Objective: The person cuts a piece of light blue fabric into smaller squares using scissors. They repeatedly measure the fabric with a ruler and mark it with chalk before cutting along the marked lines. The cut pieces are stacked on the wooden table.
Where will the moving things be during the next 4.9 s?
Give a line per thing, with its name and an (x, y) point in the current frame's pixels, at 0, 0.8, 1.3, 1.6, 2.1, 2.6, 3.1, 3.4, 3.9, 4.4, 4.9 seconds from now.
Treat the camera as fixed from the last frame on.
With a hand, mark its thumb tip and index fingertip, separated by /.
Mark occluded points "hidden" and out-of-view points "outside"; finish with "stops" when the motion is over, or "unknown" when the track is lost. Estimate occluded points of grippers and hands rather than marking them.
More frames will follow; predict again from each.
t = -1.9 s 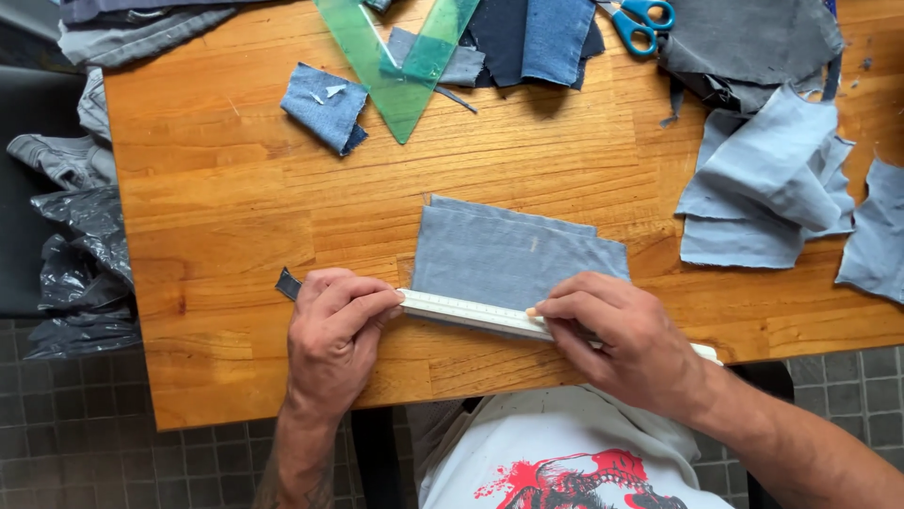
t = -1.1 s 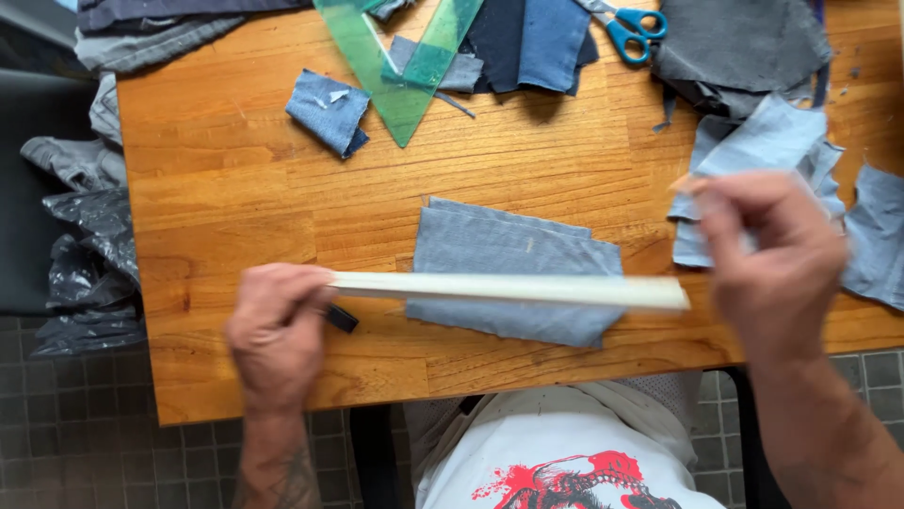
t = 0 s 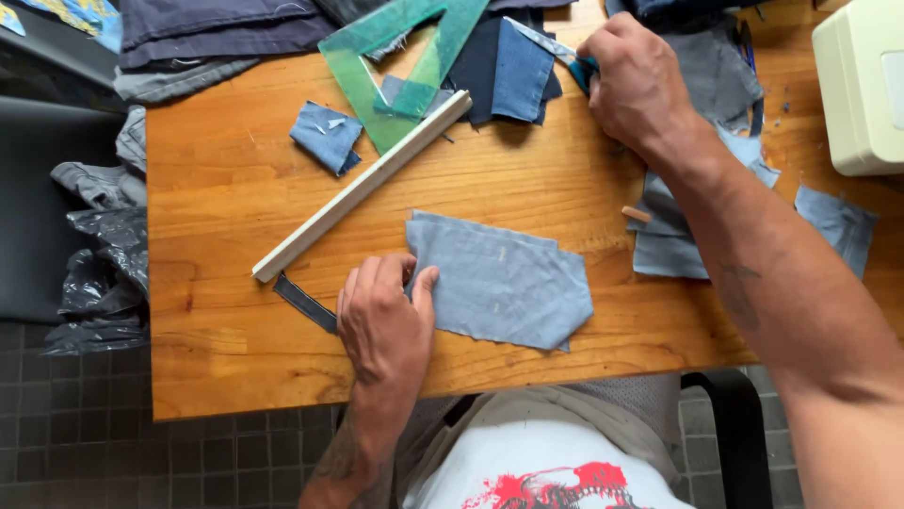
blue-handled scissors: (568, 58) (588, 147) (575, 229) (589, 176) (587, 181) (607, 148) (586, 369) (579, 392) (569, 373) (572, 374) (572, 357)
light blue fabric piece: (497, 283) (495, 284) (472, 265) (470, 250) (504, 230) (516, 213) (523, 243) (544, 264) stops
left hand: (433, 275)/(413, 269) (441, 275)/(429, 284) (375, 241)/(414, 227) (399, 289)/(436, 244) (494, 247)/(508, 268) (513, 226)/(528, 231) (530, 253)/(555, 263) (550, 275)/(580, 290) (521, 269)/(544, 276) (537, 288)/(535, 314) (544, 290)/(543, 310)
right hand: (601, 73)/(581, 49) (595, 159)/(589, 108) (612, 262)/(553, 240) (628, 215)/(560, 200) (612, 206)/(564, 199) (625, 181)/(581, 150) (594, 425)/(556, 373) (586, 448)/(552, 403) (570, 422)/(537, 379) (572, 422)/(538, 381) (570, 403)/(538, 371)

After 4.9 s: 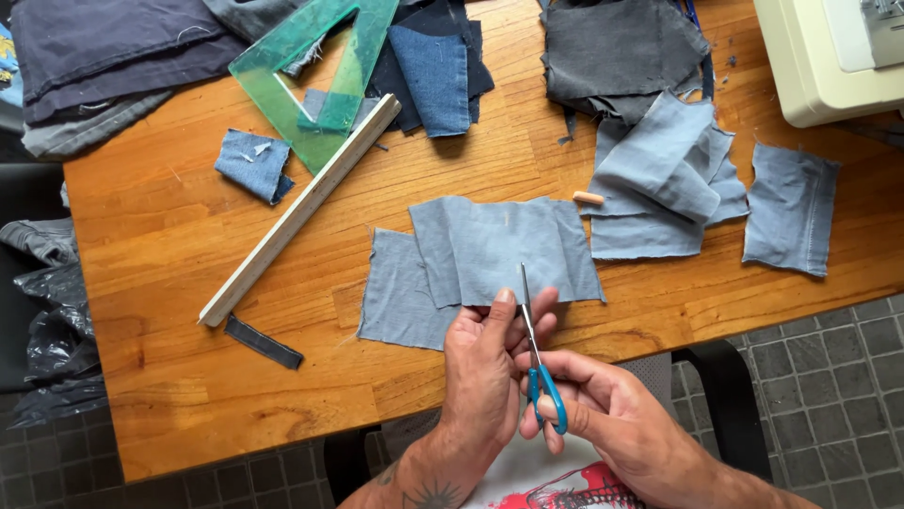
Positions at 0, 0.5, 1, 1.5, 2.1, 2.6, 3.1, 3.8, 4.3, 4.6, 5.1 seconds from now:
blue-handled scissors: (535, 361) (536, 355) (541, 338) (544, 326) (544, 310) (543, 293) (539, 267) (537, 230) (631, 238) (628, 239) (610, 253)
light blue fabric piece: (506, 252) (507, 250) (507, 253) (510, 254) (509, 255) (510, 257) (510, 256) (500, 253) (488, 215) (534, 139) (467, 120)
left hand: (505, 288)/(509, 306) (508, 287)/(523, 305) (515, 292)/(527, 311) (518, 299)/(517, 323) (517, 302)/(523, 313) (517, 307)/(521, 304) (518, 306)/(527, 300) (512, 301)/(510, 307) (503, 240)/(498, 233) (512, 118)/(508, 130) (418, 191)/(388, 156)
right hand: (541, 406)/(510, 371) (541, 403)/(514, 362) (549, 385)/(518, 352) (553, 377)/(526, 335) (559, 361)/(540, 319) (552, 341)/(526, 303) (547, 311)/(523, 277) (537, 275)/(519, 239) (616, 286)/(605, 234) (604, 289)/(604, 236) (593, 299)/(590, 248)

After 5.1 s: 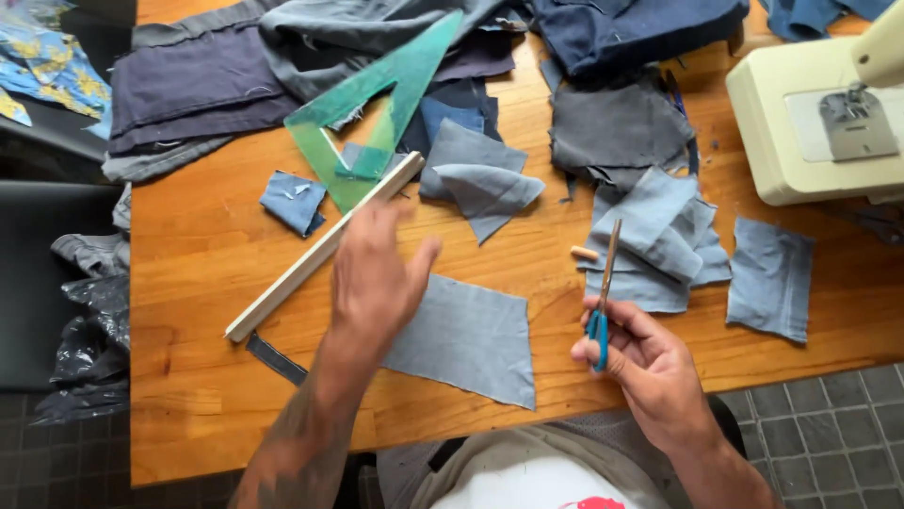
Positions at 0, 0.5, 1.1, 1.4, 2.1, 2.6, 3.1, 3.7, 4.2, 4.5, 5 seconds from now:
white triangular scale ruler: (322, 249) (322, 249) (332, 240) (360, 236) (467, 339) (525, 326) (468, 310) (470, 306) (470, 301) (471, 296) (462, 299)
small orange chalk: (583, 253) (583, 253) (583, 253) (583, 253) (630, 276) (589, 283) (536, 317) (545, 305) (546, 299) (531, 290) (466, 287)
blue-handled scissors: (602, 305) (536, 355) (573, 317) (555, 282) stops
left hand: (435, 239)/(412, 207) (412, 324)/(386, 332) (291, 284)/(282, 273) (288, 288)/(283, 282) (388, 324)/(391, 328) (422, 321)/(421, 325) (398, 325)/(375, 293) (366, 314)/(357, 309) (367, 315)/(359, 310) (370, 312)/(361, 306) (373, 312)/(367, 307)
right hand: (587, 349)/(587, 301) (545, 396)/(527, 352) (614, 339)/(606, 342) (605, 292)/(596, 280) (635, 275)/(628, 275) (593, 297)/(583, 278) (549, 319)/(541, 312) (562, 309)/(552, 304) (564, 301)/(553, 298) (540, 293)/(536, 287) (477, 284)/(471, 284)

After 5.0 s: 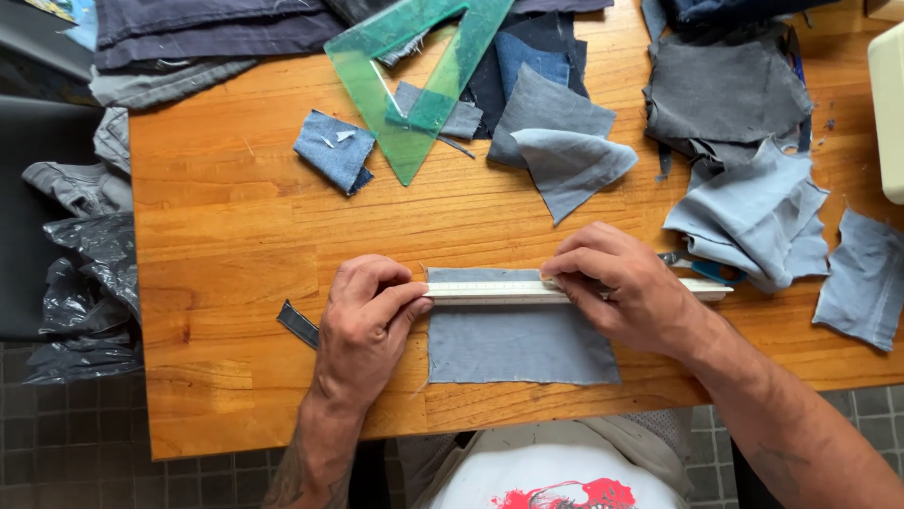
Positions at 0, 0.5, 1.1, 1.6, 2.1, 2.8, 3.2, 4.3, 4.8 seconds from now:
white triangular scale ruler: (544, 293) (547, 292) (565, 371) (564, 393) (566, 389) (554, 388) (546, 385) (380, 218) (380, 218)
small orange chalk: (548, 279) (543, 274) (579, 334) (574, 360) (567, 365) (550, 375) (546, 371) (638, 227) (638, 227)
blue-handled scissors: (681, 263) (681, 263) (681, 263) (681, 263) (681, 263) (681, 263) (681, 263) (646, 262) (625, 260)
light blue fabric piece: (516, 328) (516, 328) (516, 328) (516, 328) (516, 328) (516, 328) (516, 328) (516, 328) (538, 292)
left hand: (430, 295)/(424, 290) (431, 294)/(426, 288) (430, 366)/(428, 364) (426, 390)/(423, 386) (427, 388)/(424, 386) (430, 388)/(427, 383) (429, 387)/(427, 383) (398, 309)/(363, 296) (518, 267)/(494, 250)
right hand: (556, 274)/(550, 274) (553, 268)/(545, 268) (595, 337)/(584, 334) (592, 368)/(578, 360) (586, 371)/(570, 366) (566, 381)/(548, 374) (560, 376)/(545, 368) (654, 273)/(653, 251) (637, 262)/(630, 256)

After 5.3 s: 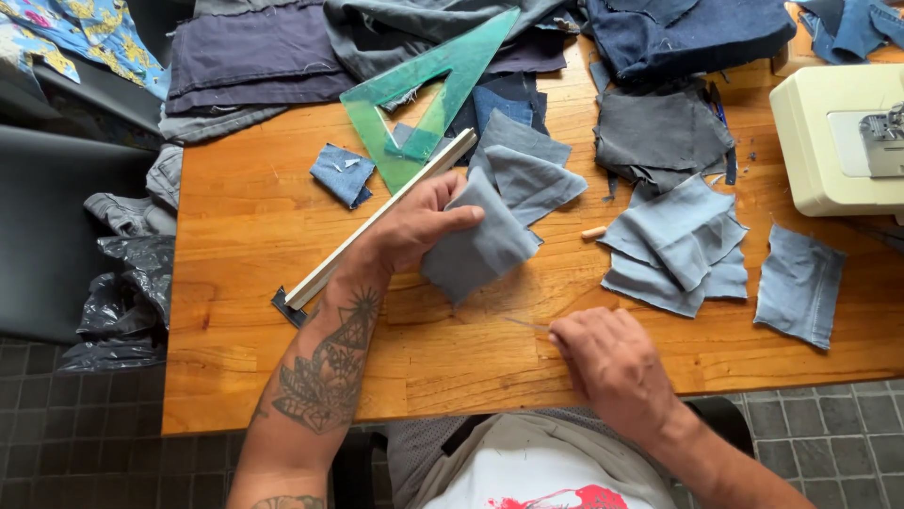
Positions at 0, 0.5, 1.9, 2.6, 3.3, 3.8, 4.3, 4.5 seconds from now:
blue-handled scissors: (544, 328) (537, 468) (544, 348) (540, 340) (544, 345) (543, 345) (533, 348) (531, 353)
light blue fabric piece: (477, 247) (487, 253) (479, 239) (482, 253) (480, 254) (473, 254) (468, 271) (469, 267)
left hand: (481, 214)/(461, 207) (491, 243)/(502, 147) (479, 253)/(495, 140) (487, 268)/(501, 153) (489, 271)/(503, 154) (491, 270)/(502, 154) (497, 283)/(514, 166) (491, 286)/(515, 171)
right hand: (565, 341)/(553, 326) (564, 458)/(540, 450) (575, 400)/(539, 348) (561, 386)/(531, 340) (564, 393)/(538, 347) (562, 393)/(536, 349) (553, 396)/(525, 348) (551, 400)/(524, 350)

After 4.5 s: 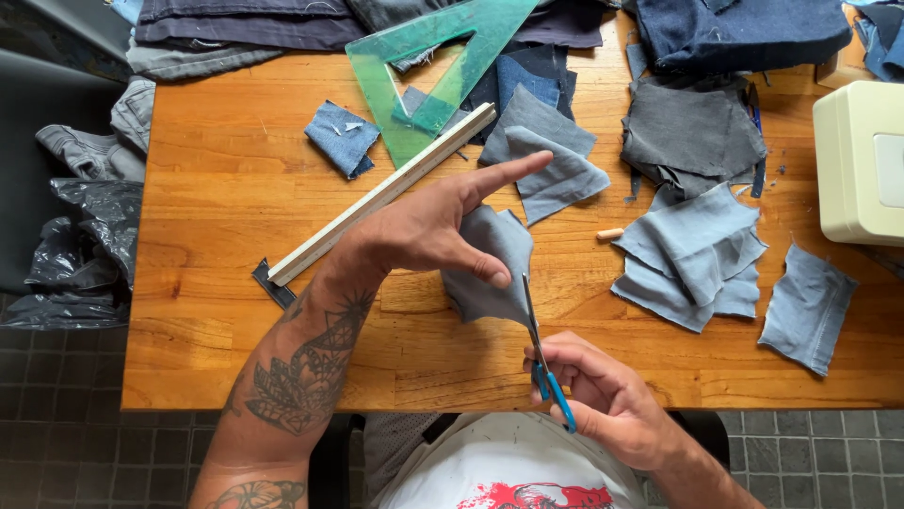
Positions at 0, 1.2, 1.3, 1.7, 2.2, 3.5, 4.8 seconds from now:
blue-handled scissors: (540, 358) (536, 356) (537, 356) (534, 349) (533, 350) (535, 343) (540, 332)
light blue fabric piece: (487, 262) (499, 266) (498, 267) (498, 269) (496, 272) (497, 274) (509, 278)
left hand: (508, 285)/(548, 157) (500, 290)/(543, 227) (499, 288)/(542, 227) (494, 297)/(542, 239) (495, 303)/(547, 242) (499, 317)/(560, 246) (507, 331)/(571, 256)
right hand: (558, 410)/(532, 354) (551, 408)/(528, 352) (552, 407)/(529, 354) (552, 401)/(529, 347) (551, 403)/(527, 349) (545, 393)/(527, 341) (552, 383)/(533, 329)

